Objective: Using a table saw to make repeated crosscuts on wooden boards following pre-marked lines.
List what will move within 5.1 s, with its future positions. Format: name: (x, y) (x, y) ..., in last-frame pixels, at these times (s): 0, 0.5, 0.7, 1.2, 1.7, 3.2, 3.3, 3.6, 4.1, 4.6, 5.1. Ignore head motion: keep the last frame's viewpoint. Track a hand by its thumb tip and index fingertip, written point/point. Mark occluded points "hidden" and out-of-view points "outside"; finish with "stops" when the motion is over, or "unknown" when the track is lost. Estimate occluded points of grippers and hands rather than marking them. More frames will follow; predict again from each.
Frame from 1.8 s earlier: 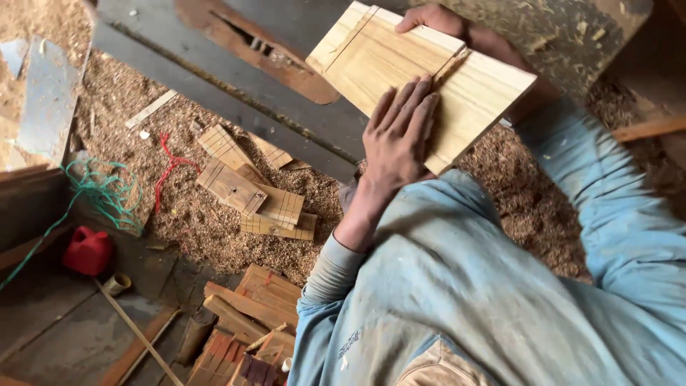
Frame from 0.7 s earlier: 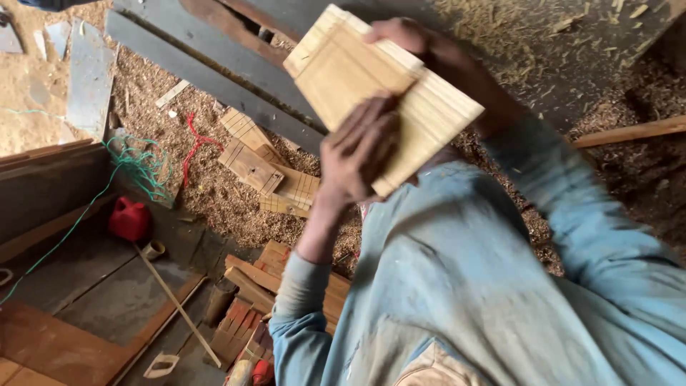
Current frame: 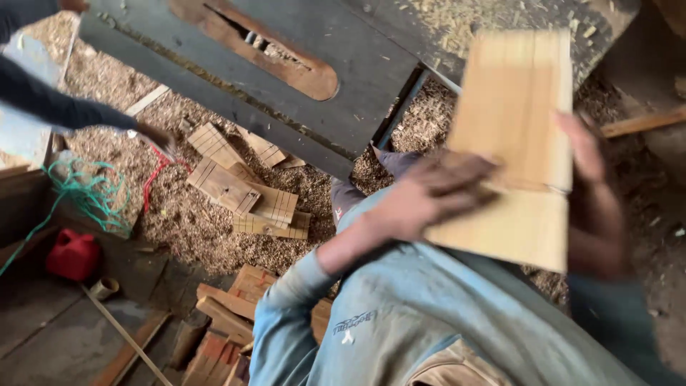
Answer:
pale wooden board with crosscut grooves: (509, 148) (364, 93) (351, 103) (316, 87) (315, 85) (285, 54) (286, 53) (284, 54) (285, 54) (284, 55) (273, 47)
left hand: (463, 217)/(491, 195) (340, 188)/(330, 179) (318, 176)/(303, 164) (268, 158)/(261, 152) (265, 134)/(250, 153) (254, 120)/(242, 119) (256, 122)/(243, 119) (251, 121)/(237, 119) (253, 124)/(238, 123) (250, 122)/(233, 121) (239, 115)/(224, 112)
right hand: (554, 113)/(523, 108) (369, 103)/(388, 80) (357, 113)/(373, 101) (347, 88)/(347, 79) (300, 115)/(282, 77) (283, 104)/(272, 67) (282, 103)/(270, 66) (283, 104)/(268, 67) (280, 106)/(259, 69) (277, 104)/(258, 67) (266, 96)/(248, 58)

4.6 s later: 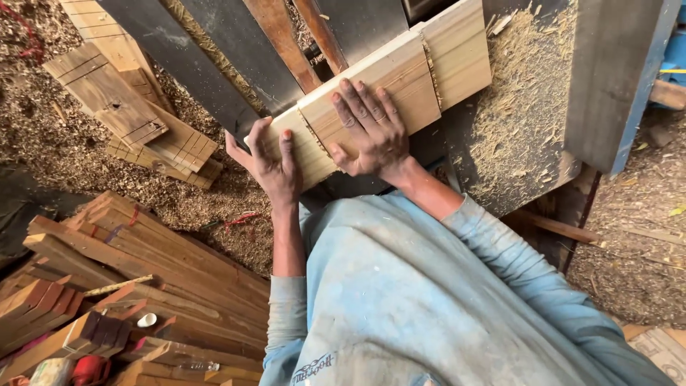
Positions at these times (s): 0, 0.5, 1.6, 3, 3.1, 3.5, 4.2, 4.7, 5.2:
pale wooden board with crosscut grooves: (370, 94) (367, 83) (373, 72) (374, 23) (375, 8) (386, 8) (361, 74) (361, 88) (364, 90)
left hand: (284, 133)/(264, 120) (280, 123)/(262, 110) (265, 109)/(243, 95) (263, 76)/(231, 51) (251, 56)/(208, 34) (336, 113)/(286, 25) (290, 141)/(289, 130) (308, 124)/(289, 116) (332, 132)/(310, 118)
right hand: (333, 142)/(336, 91) (329, 132)/(334, 79) (328, 123)/(326, 62) (317, 99)/(325, 24) (330, 106)/(338, 40) (429, 227)/(421, 210) (485, 205)/(484, 192) (461, 209)/(458, 196) (444, 211)/(441, 195)

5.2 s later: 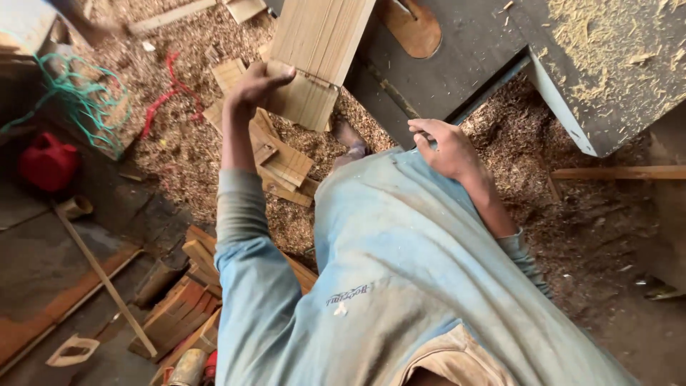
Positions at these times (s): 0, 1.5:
pale wooden board with crosscut grooves: (319, 38) (268, 49)
left hand: (294, 75)/(284, 75) (246, 59)/(241, 62)
right hand: (415, 136)/(410, 121) (325, 126)/(298, 97)

